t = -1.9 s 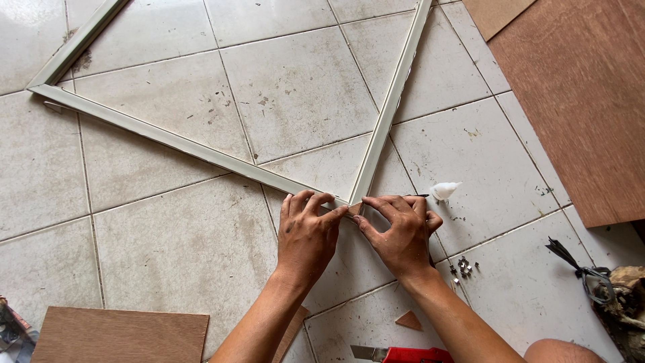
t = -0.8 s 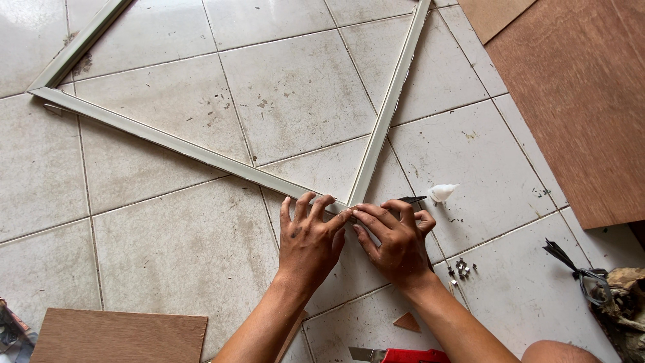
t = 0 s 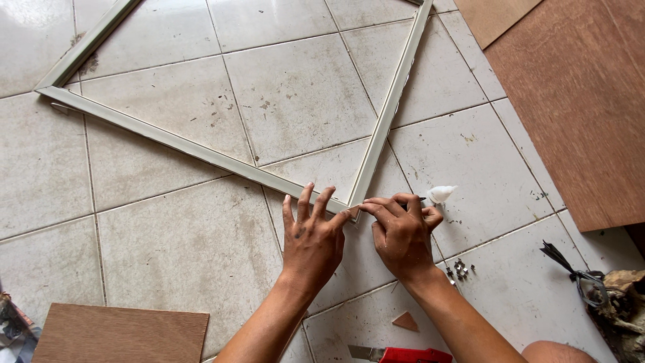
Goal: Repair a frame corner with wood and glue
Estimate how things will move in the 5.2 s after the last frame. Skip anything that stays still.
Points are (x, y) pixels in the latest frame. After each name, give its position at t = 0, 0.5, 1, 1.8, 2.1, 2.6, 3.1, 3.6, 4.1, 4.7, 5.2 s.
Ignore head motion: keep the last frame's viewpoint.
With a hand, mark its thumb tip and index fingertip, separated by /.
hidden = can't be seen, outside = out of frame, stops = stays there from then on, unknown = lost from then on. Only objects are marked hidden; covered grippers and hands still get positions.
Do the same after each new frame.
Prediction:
pale grey picture frame: (238, 59) (238, 59) (238, 60) (251, 59) (292, 58) (312, 86) (263, 61) (260, 56) (272, 60) stops
left hand: (338, 230)/(348, 217) (330, 214)/(338, 196) (265, 183)/(246, 175) (316, 186)/(320, 162) (247, 176)/(263, 157) (122, 168)/(160, 146) (215, 168)/(222, 146) (254, 163)/(256, 148) (272, 175)/(271, 173) (288, 178)/(252, 170) (344, 249)/(348, 226)
right hand: (381, 221)/(363, 209) (373, 223)/(357, 211) (312, 207)/(296, 177) (376, 194)/(358, 179) (439, 151)/(436, 150) (499, 140)/(493, 136) (406, 88)/(396, 84) (295, 242)/(315, 195) (338, 304)/(324, 298) (465, 257)/(467, 259) (445, 246)/(449, 248)

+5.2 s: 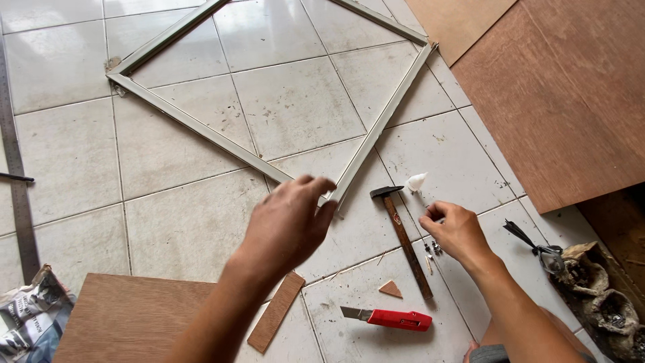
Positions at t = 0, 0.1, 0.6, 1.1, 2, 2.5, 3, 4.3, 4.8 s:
hammer with wooden handle: (405, 240) (405, 240) (405, 240) (405, 240) (405, 240) (404, 238) (363, 231) (357, 230) (356, 228)
small metal nail: hidden hidden hidden (362, 196) (326, 201) (328, 203) (328, 203) hidden hidden
left hand: (332, 207)/(335, 193) (326, 224)/(329, 207) (344, 251)/(339, 216) (346, 258)/(339, 226) (350, 261)/(340, 234) (348, 260)/(340, 234) (345, 257)/(335, 246) (346, 256)/(331, 248) (346, 256)/(326, 247)
right hand: (420, 222)/(425, 225) (412, 218)/(415, 220) (435, 237)/(436, 230) (361, 197)/(362, 196) (332, 203)/(326, 174) (392, 226)/(399, 213) (359, 232)/(344, 202) (349, 230)/(336, 198) (349, 226)/(335, 196)

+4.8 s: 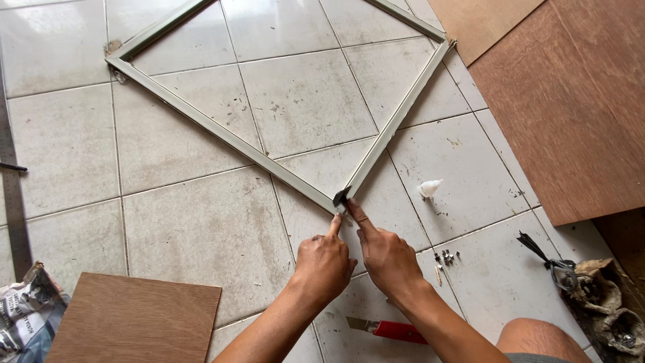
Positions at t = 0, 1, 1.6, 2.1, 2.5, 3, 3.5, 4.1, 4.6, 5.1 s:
hammer with wooden handle: (370, 237) (397, 265) (397, 265) (397, 265) (397, 265) (398, 259) (379, 242) (373, 242) (372, 243) (413, 240)
small metal nail: hidden hidden (355, 208) (339, 206) (337, 208) (339, 210) (339, 210) hidden hidden hidden
left hand: (354, 262)/(334, 251) (347, 240)/(343, 236) (336, 246)/(326, 207) (337, 249)/(327, 205) (337, 249)/(327, 205) (345, 253)/(340, 215) (338, 246)/(340, 219) (336, 247)/(341, 219) (337, 247)/(341, 218) (340, 243)/(343, 217)
right hand: (360, 233)/(346, 200) (452, 250)/(450, 244) (355, 212)/(357, 204) (344, 205)/(332, 182) (344, 208)/(334, 178) (391, 241)/(407, 214) (368, 235)/(357, 203) (361, 234)/(350, 201) (362, 238)/(353, 207) (397, 230)/(399, 219)

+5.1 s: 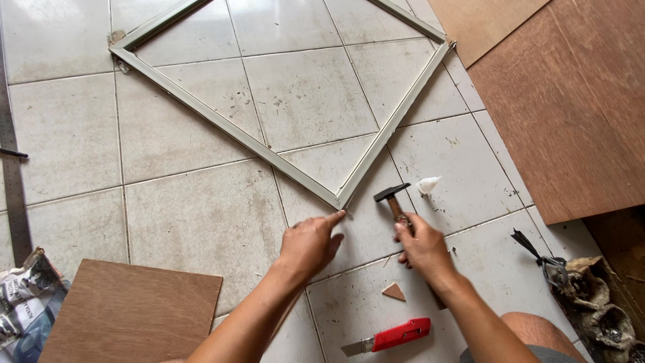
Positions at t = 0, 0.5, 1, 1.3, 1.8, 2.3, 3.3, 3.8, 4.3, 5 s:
red utility knife: (390, 337) (390, 337) (390, 337) (380, 335) (375, 293) (357, 309) (353, 309) (364, 305) (372, 304) (371, 323)
small plywood triangle: (393, 292) (391, 308) (381, 339) (341, 306) (336, 302) (335, 305) (334, 308) (333, 303) (350, 311) (327, 305)
left hand: (341, 238)/(344, 212) (342, 249)/(331, 252) (366, 304)/(364, 293) (334, 290)/(324, 288) (335, 296)/(330, 280) (328, 294)/(326, 299) (328, 296)/(326, 302) (328, 292)/(325, 289) (344, 288)/(345, 297) (321, 286)/(323, 292)
right hand: (397, 225)/(399, 215) (381, 305)/(390, 295) (374, 323)/(378, 313) (397, 358)/(387, 338) (376, 312)/(374, 316) (359, 329)/(367, 328) (355, 329)/(364, 335) (359, 328)/(362, 332) (353, 314)/(351, 323) (374, 336)/(382, 346)

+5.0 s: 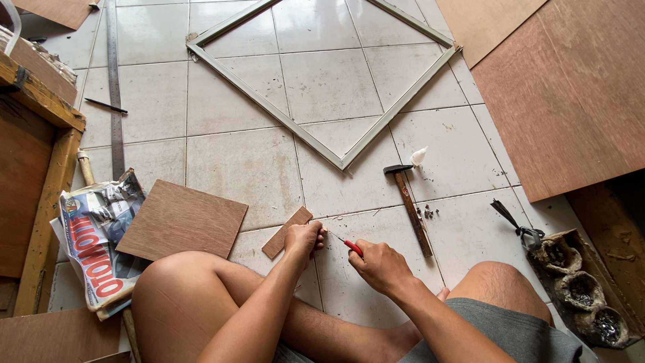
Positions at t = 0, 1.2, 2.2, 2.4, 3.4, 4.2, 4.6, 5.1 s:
red utility knife: (355, 248) (349, 246) (350, 245) (350, 246) (347, 246) (373, 226) (371, 220) (351, 239)
small plywood triangle: (322, 231) (324, 230) (323, 229) (324, 230) (325, 230) (334, 229) (349, 224) (321, 227)
left hand: (322, 226)/(323, 231) (321, 228)/(323, 232) (322, 228)/(324, 233) (322, 228)/(323, 233) (322, 228)/(324, 233) (335, 224)/(331, 234) (349, 224)/(348, 235) (316, 223)/(317, 232)
right hand: (354, 251)/(361, 262) (352, 251)/(356, 258) (354, 251)/(361, 260) (353, 252)/(359, 261) (348, 252)/(356, 261) (358, 235)/(369, 250) (350, 222)/(355, 233) (346, 237)/(362, 255)

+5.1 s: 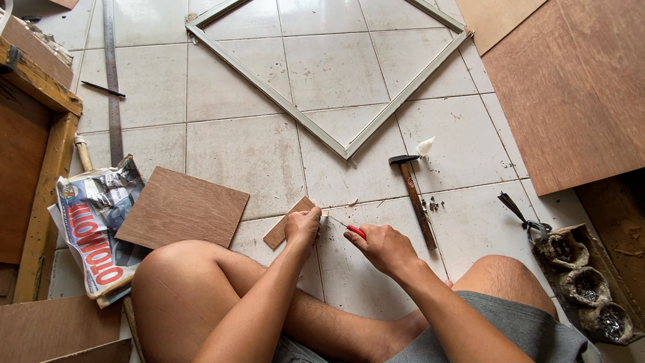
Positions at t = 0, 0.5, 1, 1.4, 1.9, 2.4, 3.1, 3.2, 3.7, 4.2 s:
small plywood triangle: (324, 218) (324, 217) (326, 215) (326, 215) (343, 214) (355, 216) (355, 213) (356, 214) (344, 208) (350, 209)
left hand: (319, 214)/(320, 222) (317, 214)/(320, 222) (319, 213)/(322, 223) (321, 214)/(324, 225) (342, 209)/(343, 220) (350, 210)/(350, 224) (348, 207)/(350, 222) (350, 207)/(350, 223) (338, 199)/(343, 215) (342, 199)/(345, 219)
right hand: (349, 229)/(365, 247) (347, 230)/(362, 246) (343, 227)/(358, 244) (345, 225)/(362, 244) (353, 223)/(367, 238) (358, 205)/(355, 209) (368, 208)/(365, 218) (366, 209)/(361, 211) (360, 218)/(367, 229) (364, 203)/(363, 225)

